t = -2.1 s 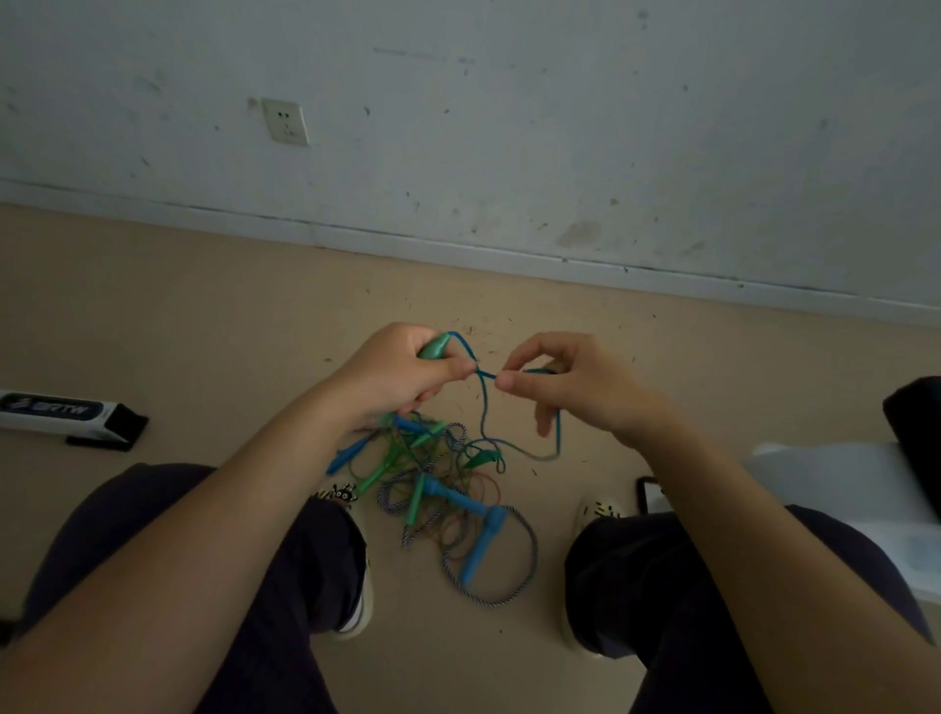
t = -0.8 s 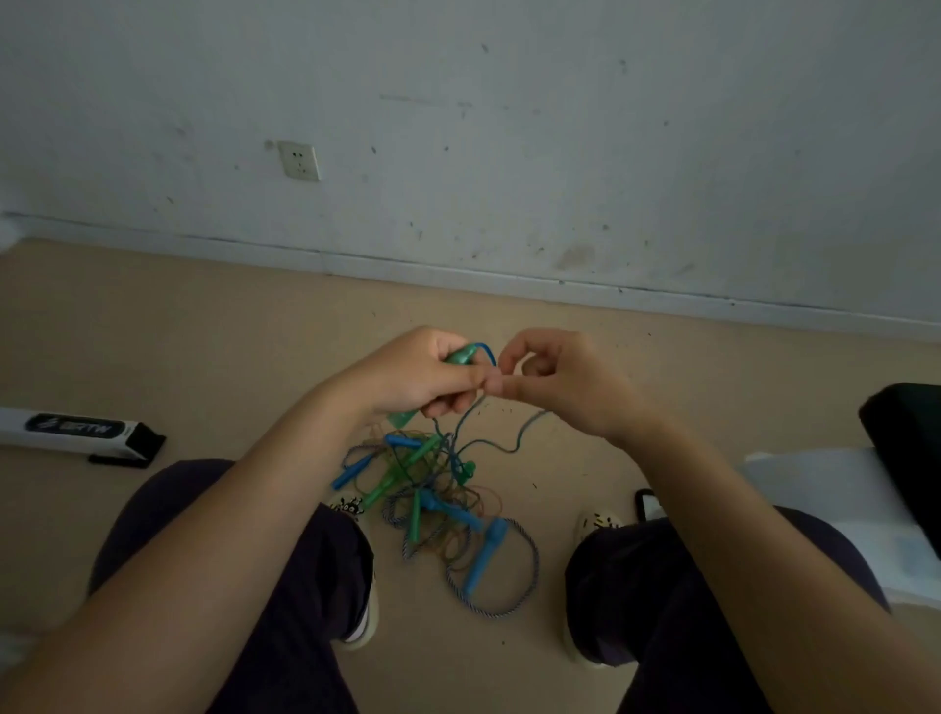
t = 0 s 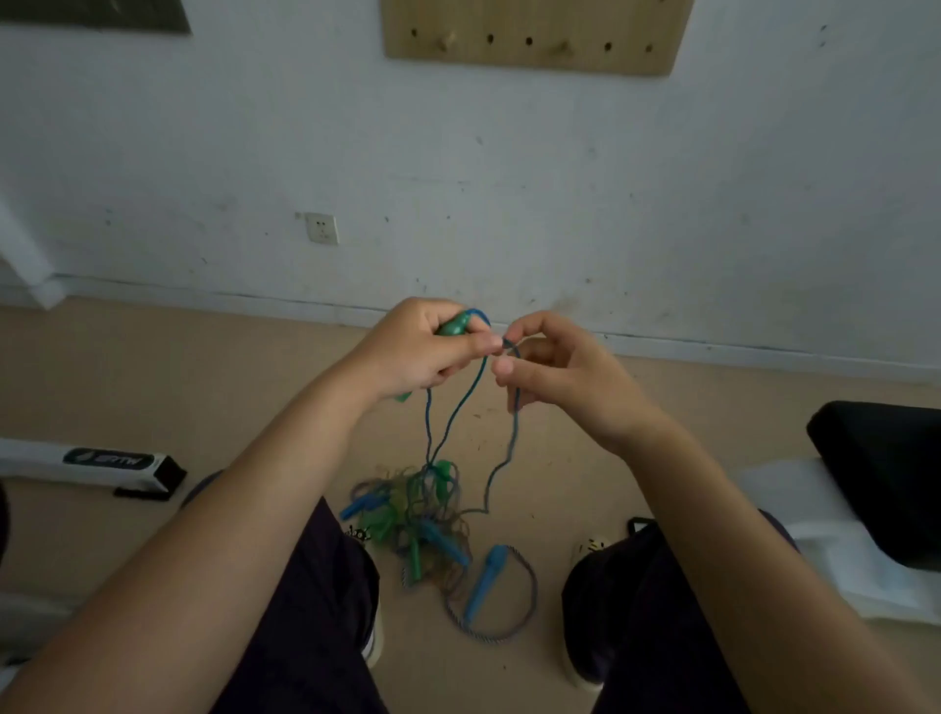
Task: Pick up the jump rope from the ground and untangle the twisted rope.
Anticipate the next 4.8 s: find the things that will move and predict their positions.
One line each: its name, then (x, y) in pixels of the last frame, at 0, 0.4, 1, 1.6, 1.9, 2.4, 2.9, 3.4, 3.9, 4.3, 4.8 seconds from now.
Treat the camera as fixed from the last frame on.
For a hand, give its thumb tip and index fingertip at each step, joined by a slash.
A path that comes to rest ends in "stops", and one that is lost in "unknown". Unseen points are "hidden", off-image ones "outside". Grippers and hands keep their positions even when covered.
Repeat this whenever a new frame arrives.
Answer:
blue jump rope with green handles: (468, 336) (472, 341) (430, 333) (438, 313) (435, 360) (443, 395) (458, 396) (459, 389) (462, 397) (467, 407) (467, 407)
left hand: (494, 338)/(491, 347) (494, 352)/(482, 358) (469, 326)/(465, 340) (460, 311)/(459, 327) (454, 360)/(453, 374) (465, 404)/(460, 409) (481, 389)/(475, 395) (477, 395)/(487, 382) (479, 408)/(473, 393) (474, 433)/(481, 406) (468, 432)/(479, 407)
right hand: (498, 365)/(508, 347) (501, 347)/(515, 349) (526, 337)/(518, 330) (590, 262)/(577, 282) (536, 346)/(526, 361) (512, 358)/(512, 364) (481, 400)/(482, 388) (479, 384)/(488, 379) (489, 392)/(481, 382) (487, 409)/(490, 412) (482, 408)/(486, 414)

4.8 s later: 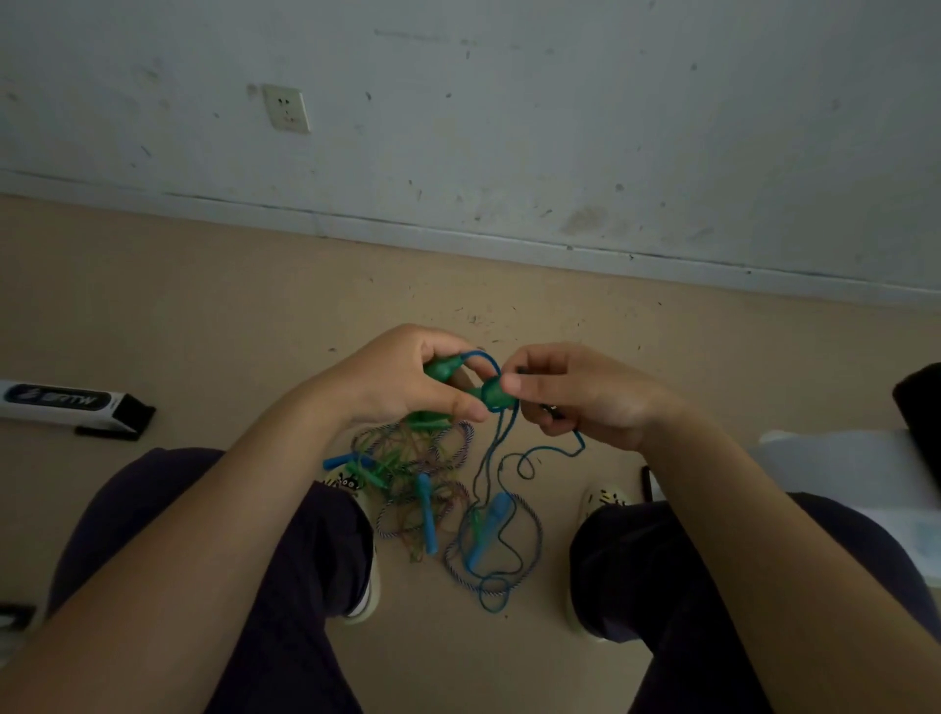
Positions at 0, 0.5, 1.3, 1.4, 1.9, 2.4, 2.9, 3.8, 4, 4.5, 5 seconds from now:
blue jump rope with green handles: (479, 383) (436, 362) (471, 357) (452, 347) (438, 343) (429, 347) (418, 350) (435, 410) (443, 393) (463, 358) (470, 405)
left hand: (481, 417)/(496, 380) (464, 340)/(453, 326) (493, 354)/(472, 384) (475, 341)/(451, 370) (462, 334)/(450, 366) (465, 353)/(456, 367) (453, 355)/(446, 362) (496, 394)/(501, 399) (477, 411)/(488, 395) (472, 371)/(482, 372) (499, 421)/(498, 391)
right hand: (502, 389)/(505, 391) (521, 372)/(527, 365) (500, 371)/(507, 362) (502, 367)/(513, 368) (502, 361)/(514, 360) (496, 363)/(514, 348) (504, 366)/(525, 361) (465, 358)/(462, 360) (495, 383)/(507, 383) (535, 352)/(535, 348) (489, 382)/(487, 375)

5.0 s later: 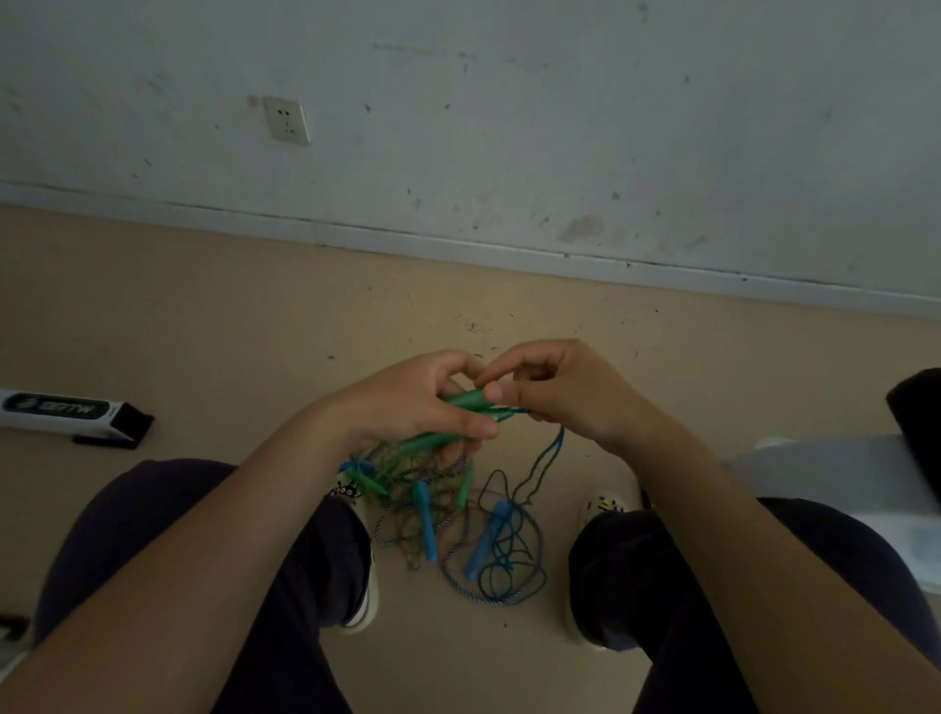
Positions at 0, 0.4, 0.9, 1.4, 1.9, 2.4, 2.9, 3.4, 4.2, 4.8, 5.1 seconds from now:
blue jump rope with green handles: (468, 412) (481, 382) (486, 371) (474, 325) (497, 418) (502, 401) (487, 392) (492, 364) (499, 356) (451, 315) (501, 386)
left hand: (496, 429)/(495, 399) (477, 408)/(477, 400) (484, 392)/(488, 396) (470, 342)/(481, 356) (489, 436)/(488, 433) (505, 379)/(508, 402) (490, 355)/(494, 393) (476, 363)/(481, 371) (489, 367)/(492, 387) (445, 322)/(441, 321) (492, 382)/(497, 380)
right hand: (485, 390)/(483, 383) (510, 380)/(512, 358) (512, 362)/(501, 342) (542, 324)/(545, 318) (492, 375)/(492, 372) (507, 349)/(496, 353) (489, 394)/(476, 366) (500, 364)/(496, 341) (503, 336)/(490, 351) (498, 352)/(497, 373) (510, 349)/(506, 351)

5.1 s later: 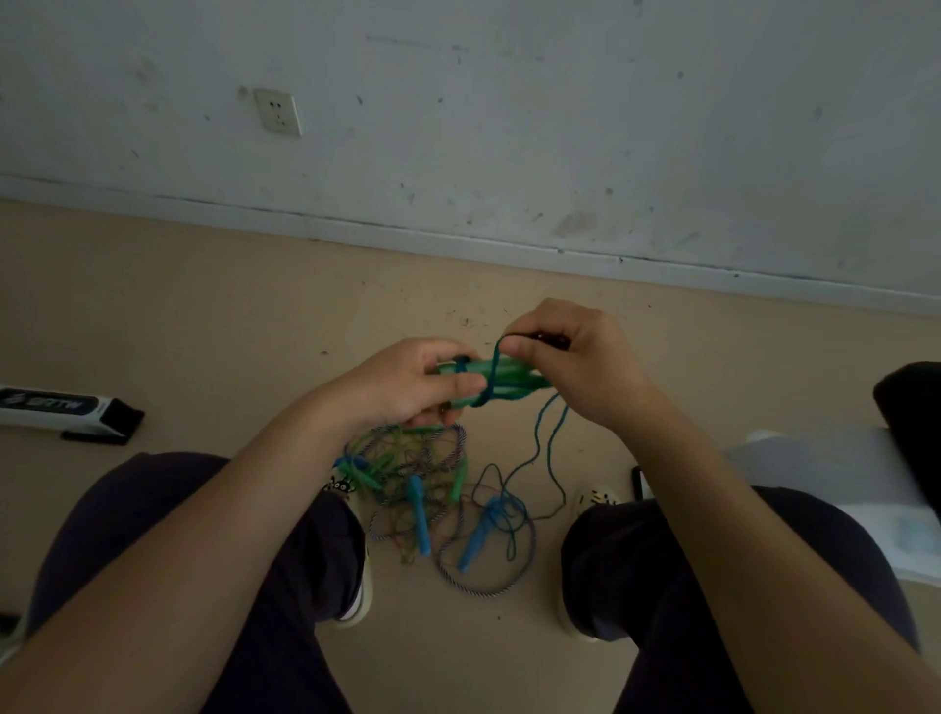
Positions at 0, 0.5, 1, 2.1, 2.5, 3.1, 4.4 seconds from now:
blue jump rope with green handles: (494, 380) (493, 398) (487, 363) (462, 343) (490, 389) (488, 355) (494, 390)
left hand: (485, 376)/(490, 373) (496, 400)/(501, 392) (482, 360)/(482, 338) (454, 352)/(458, 324) (482, 393)/(500, 373) (479, 363)/(498, 325) (485, 399)/(510, 321)
right hand: (504, 343)/(500, 345) (484, 359)/(507, 350) (493, 338)/(479, 352) (490, 349)/(492, 376) (486, 351)/(498, 354) (496, 336)/(476, 340) (488, 354)/(506, 360)

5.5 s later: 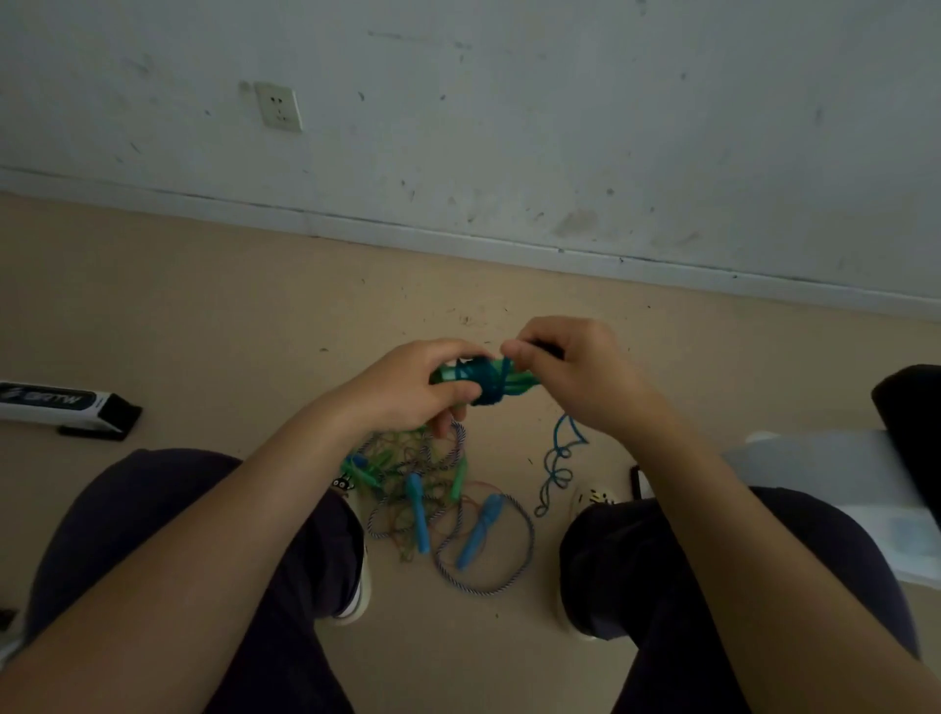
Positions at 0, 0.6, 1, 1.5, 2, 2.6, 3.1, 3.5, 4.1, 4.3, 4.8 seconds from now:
blue jump rope with green handles: (485, 378) (487, 377) (488, 377) (472, 323) (470, 312) (456, 315) (501, 394) (484, 374) (482, 361) (476, 326) (449, 309)
left hand: (473, 383)/(494, 349) (518, 384)/(505, 379) (516, 400)/(491, 381) (484, 334)/(484, 305) (473, 315)/(472, 294) (466, 315)/(443, 306) (513, 406)/(507, 384) (507, 383)/(503, 354) (504, 371)/(491, 354) (487, 337)/(486, 298) (459, 310)/(455, 299)
right hand: (506, 343)/(514, 365) (484, 349)/(495, 360) (489, 341)/(515, 343) (489, 342)/(475, 350) (484, 352)/(485, 347) (480, 358)/(485, 375) (502, 346)/(504, 353) (487, 331)/(490, 349) (490, 336)/(488, 348) (494, 334)/(478, 332) (482, 351)/(481, 376)

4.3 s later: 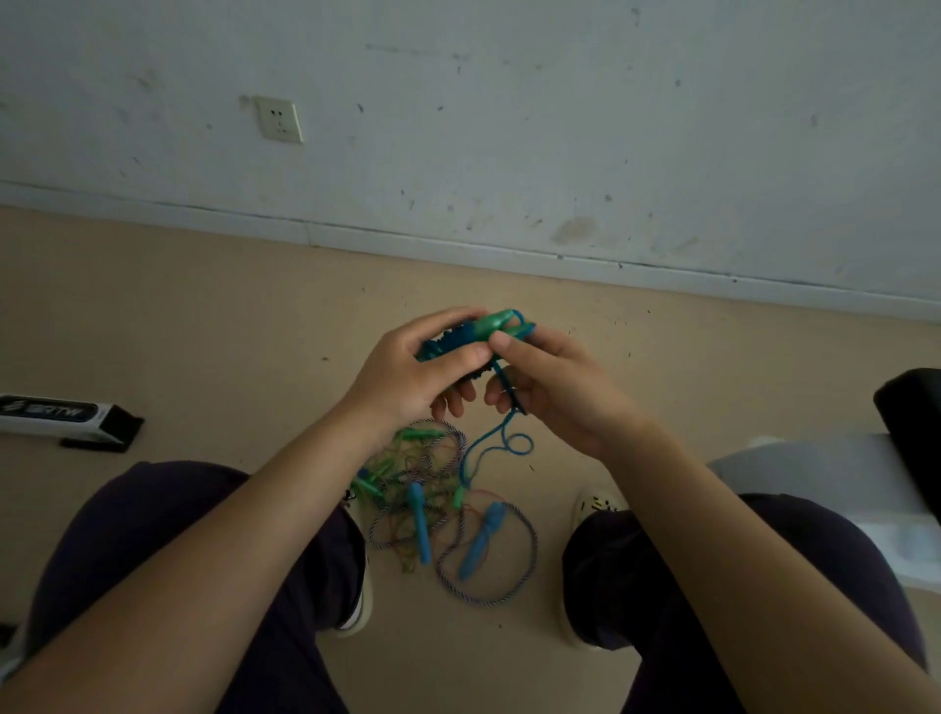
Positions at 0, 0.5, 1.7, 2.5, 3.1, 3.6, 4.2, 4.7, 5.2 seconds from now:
blue jump rope with green handles: (473, 336) (447, 319) (480, 381) (430, 314) (491, 398) (488, 399) (449, 331) (430, 325) (422, 323)
left hand: (484, 347)/(484, 308) (457, 319)/(452, 308) (500, 396)/(502, 346) (437, 331)/(427, 295) (489, 424)/(507, 370) (513, 400)/(506, 374) (458, 317)/(450, 310) (438, 313)/(423, 310) (430, 319)/(412, 312)
right hand: (491, 343)/(476, 342) (479, 360)/(479, 386) (485, 373)/(506, 371) (483, 367)/(470, 390) (504, 355)/(508, 370) (482, 360)/(498, 368) (477, 382)/(478, 379) (473, 391)/(518, 404) (487, 396)/(491, 362)

